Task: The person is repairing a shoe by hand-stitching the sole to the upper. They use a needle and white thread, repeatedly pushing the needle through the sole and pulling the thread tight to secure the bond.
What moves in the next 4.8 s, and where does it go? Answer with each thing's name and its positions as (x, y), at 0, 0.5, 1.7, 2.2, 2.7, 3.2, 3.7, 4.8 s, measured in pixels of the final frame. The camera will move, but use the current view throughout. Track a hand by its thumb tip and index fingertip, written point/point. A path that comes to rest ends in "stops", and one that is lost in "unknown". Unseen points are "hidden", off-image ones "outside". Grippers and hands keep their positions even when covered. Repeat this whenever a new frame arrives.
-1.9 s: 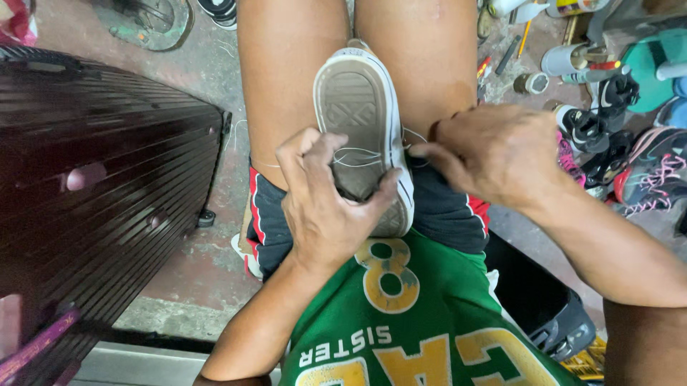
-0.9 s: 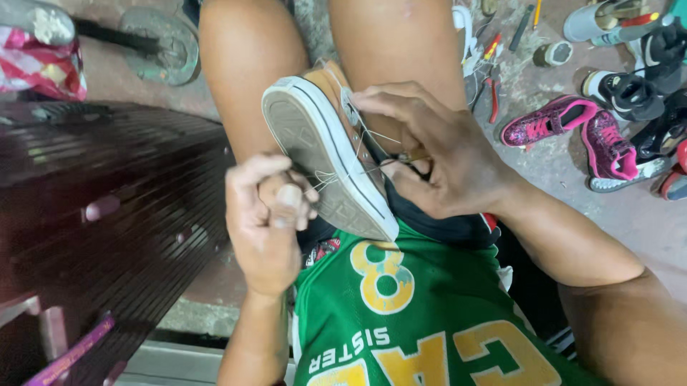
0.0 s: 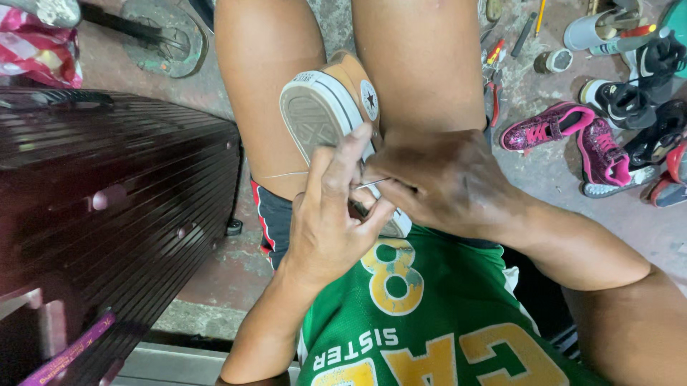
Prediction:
stitching awl with brass-colored handle: (393, 180) hidden (389, 168) (393, 161) (442, 148) (406, 151) (422, 148) (433, 167)
white thread: (368, 183) (387, 104) (347, 166) (330, 170) (342, 173) (335, 161) (344, 166) (348, 170)
left hand: (391, 197)/(359, 124) (400, 196)/(344, 121) (340, 180)/(317, 171) (238, 181)/(225, 206) (345, 185)/(314, 178) (305, 151)/(291, 190) (303, 176)/(315, 176) (347, 178)/(324, 165)
right hand: (374, 178)/(378, 164) (569, 35)/outside (353, 181)/(354, 137) (354, 180)/(364, 134) (422, 162)/(414, 90) (402, 152)/(402, 143) (407, 156)/(402, 119) (417, 174)/(422, 163)

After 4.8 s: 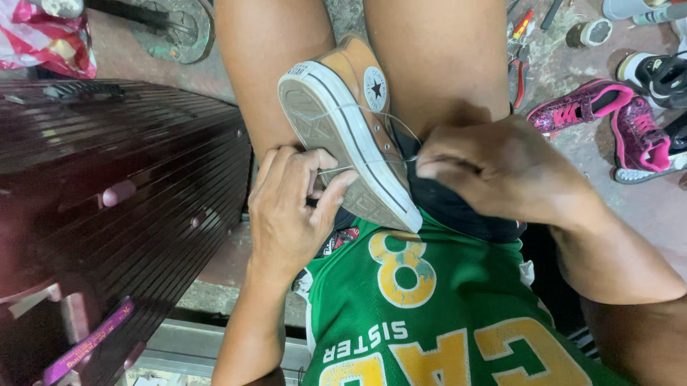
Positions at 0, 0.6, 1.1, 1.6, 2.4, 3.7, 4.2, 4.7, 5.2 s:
tan canvas sneaker with white rim: (348, 139) (341, 138) (347, 130) (350, 130) (355, 135) (344, 138) (359, 153) (381, 152) (360, 155)
stitching awl with brass-colored handle: (445, 163) (425, 183) (449, 123) (447, 100) (427, 167) (421, 151) (450, 133) (460, 124) (435, 138)
white thread: (354, 166) (362, 167) (357, 149) (368, 156) (353, 160) (337, 155) (347, 164) (369, 154) (349, 163)
left hand: (353, 174)/(329, 162) (344, 176)/(313, 178) (359, 166)/(308, 177) (352, 166)/(299, 180) (368, 173)/(335, 143) (359, 164)/(311, 132) (372, 175)/(265, 95) (395, 154)/(314, 81) (378, 166)/(295, 94)
right hand: (428, 170)/(434, 158) (416, 192)/(419, 177) (457, 112)/(447, 135) (414, 117)/(421, 137) (415, 163)/(392, 142) (404, 152)/(384, 140) (433, 141)/(415, 136) (443, 133)/(422, 128) (414, 145)/(406, 144)

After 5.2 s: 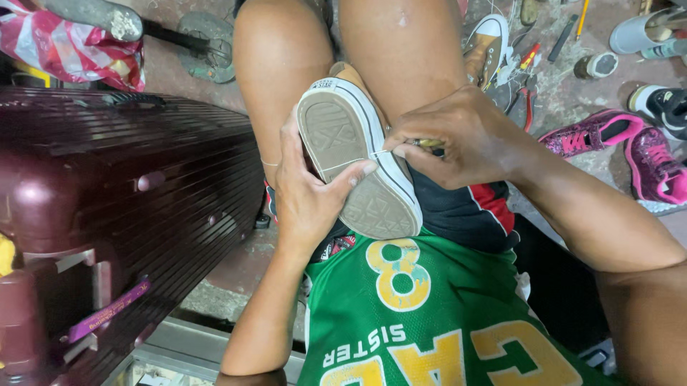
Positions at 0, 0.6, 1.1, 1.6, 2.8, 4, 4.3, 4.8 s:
stitching awl with brass-colored handle: (421, 144) (422, 145) (421, 143) (433, 140) (400, 154) (413, 140) (403, 139) (400, 151)
white thread: (346, 163) (346, 166) (349, 169) (354, 171) (347, 172) (309, 189) (329, 171) (350, 168)
left hand: (373, 168)/(302, 102) (372, 174)/(311, 106) (359, 188)/(305, 133) (330, 206)/(300, 175) (339, 171)/(335, 157) (248, 209)/(260, 217) (312, 170)/(319, 154) (343, 164)/(333, 160)
right hand: (403, 149)/(395, 147) (403, 153)/(394, 149) (400, 157)/(403, 151) (410, 151)/(405, 146) (386, 159)/(382, 152) (404, 147)/(402, 144) (398, 143)/(394, 142) (391, 148)/(389, 149)

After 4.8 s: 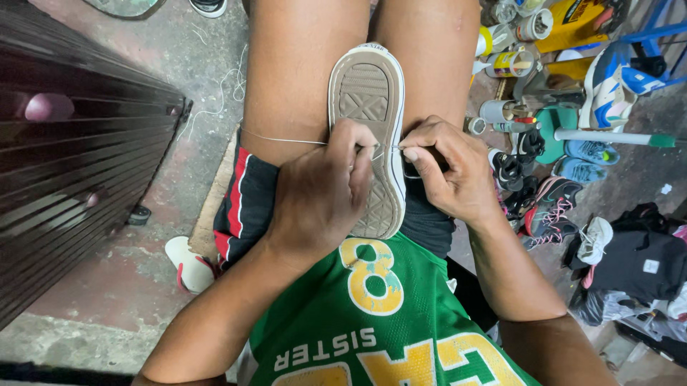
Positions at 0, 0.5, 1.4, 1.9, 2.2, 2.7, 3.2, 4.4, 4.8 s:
tan canvas sneaker with white rim: (368, 142) (376, 137) (381, 138) (388, 137) (386, 136) (384, 137) (380, 134) (382, 134) (362, 135)
stitching awl with brass-colored handle: (419, 149) (410, 149) (464, 154) (464, 153) (463, 153) (444, 178) (433, 185) (470, 161) (409, 159)
white thread: (378, 155) (383, 150) (396, 146) (423, 166) (391, 147) (393, 159) (404, 176) (392, 148) (381, 142)
left hand: (368, 150)/(361, 143) (370, 153)/(364, 144) (410, 179)/(377, 122) (422, 158)/(430, 147) (372, 144)/(363, 134) (336, 148)/(337, 99) (415, 197)/(441, 115) (341, 174)/(329, 122) (343, 163)/(347, 159)
right hand: (408, 145)/(408, 145) (397, 146)/(426, 146) (456, 148)/(502, 167) (428, 190)/(459, 175) (435, 151)/(440, 122) (434, 182)/(435, 179) (404, 184)/(409, 159) (448, 172)/(462, 121) (362, 168)/(392, 121)

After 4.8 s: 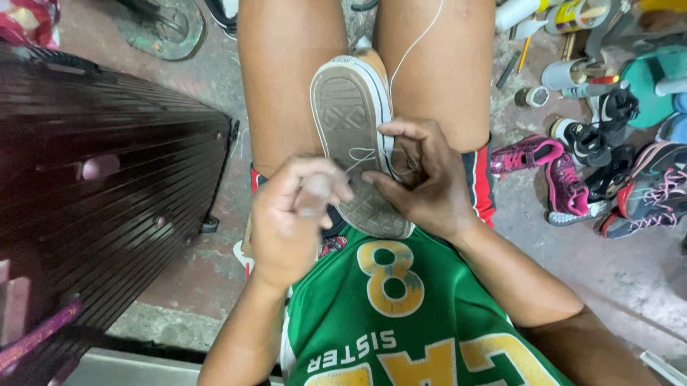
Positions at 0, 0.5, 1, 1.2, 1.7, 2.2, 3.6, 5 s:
tan canvas sneaker with white rim: (360, 145) (360, 142) (364, 145) (365, 144) (368, 140) (375, 139) (373, 134) (389, 127)
stitching awl with brass-colored handle: (411, 163) (409, 162) (424, 165) (468, 146) (454, 147) (442, 148) (477, 98) (429, 152)
white thread: (362, 157) (338, 161) (352, 157) (357, 163) (353, 145) (365, 154) (387, 145) (378, 143)
left hand: (324, 183)/(331, 177) (238, 182)/(208, 215) (325, 185)/(288, 148) (357, 184)/(327, 175) (317, 134)/(301, 167) (335, 162)/(339, 150) (385, 171)/(326, 162) (383, 156)/(365, 107)
right hand: (365, 177)/(386, 127) (365, 173)/(386, 129) (400, 196)/(430, 105) (452, 148)/(444, 87) (408, 137)/(411, 130) (428, 158)/(413, 112) (468, 101)/(469, 136) (430, 161)/(417, 134)

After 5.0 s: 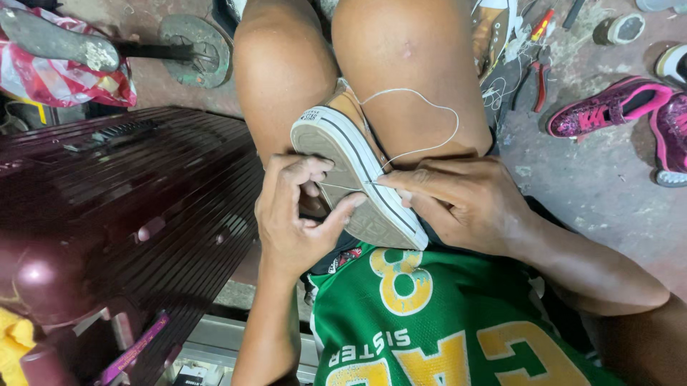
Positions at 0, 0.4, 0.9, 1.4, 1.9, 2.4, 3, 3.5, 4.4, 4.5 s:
tan canvas sneaker with white rim: (357, 172) (351, 173) (342, 174) (338, 183) (336, 193) (341, 196) (351, 184) (347, 196) (348, 184) (349, 182)
stitching awl with brass-colored handle: (403, 190) (398, 189) (375, 167) (413, 174) (399, 174) (395, 176) (410, 174) (378, 187) hidden hidden
white thread: (349, 189) (342, 187) (331, 181) (323, 191) (323, 198) (323, 203) (338, 209) (335, 217) (356, 190) (353, 189)
left hand: (360, 195)/(325, 164) (360, 195)/(321, 164) (355, 184)/(316, 161) (352, 206)/(293, 165) (350, 203)/(288, 153) (346, 211)/(289, 152) (304, 227)/(297, 230) (309, 217)/(317, 201) (349, 199)/(338, 186) (374, 211)/(334, 188)
right hand: (408, 196)/(385, 176) (408, 195)/(381, 175) (398, 199)/(377, 173) (389, 179)/(381, 175) (376, 183)/(376, 179) (365, 193)/(383, 186) (392, 183)/(391, 180) (389, 193)/(381, 187) (376, 184)/(410, 167) (381, 189)/(418, 167)

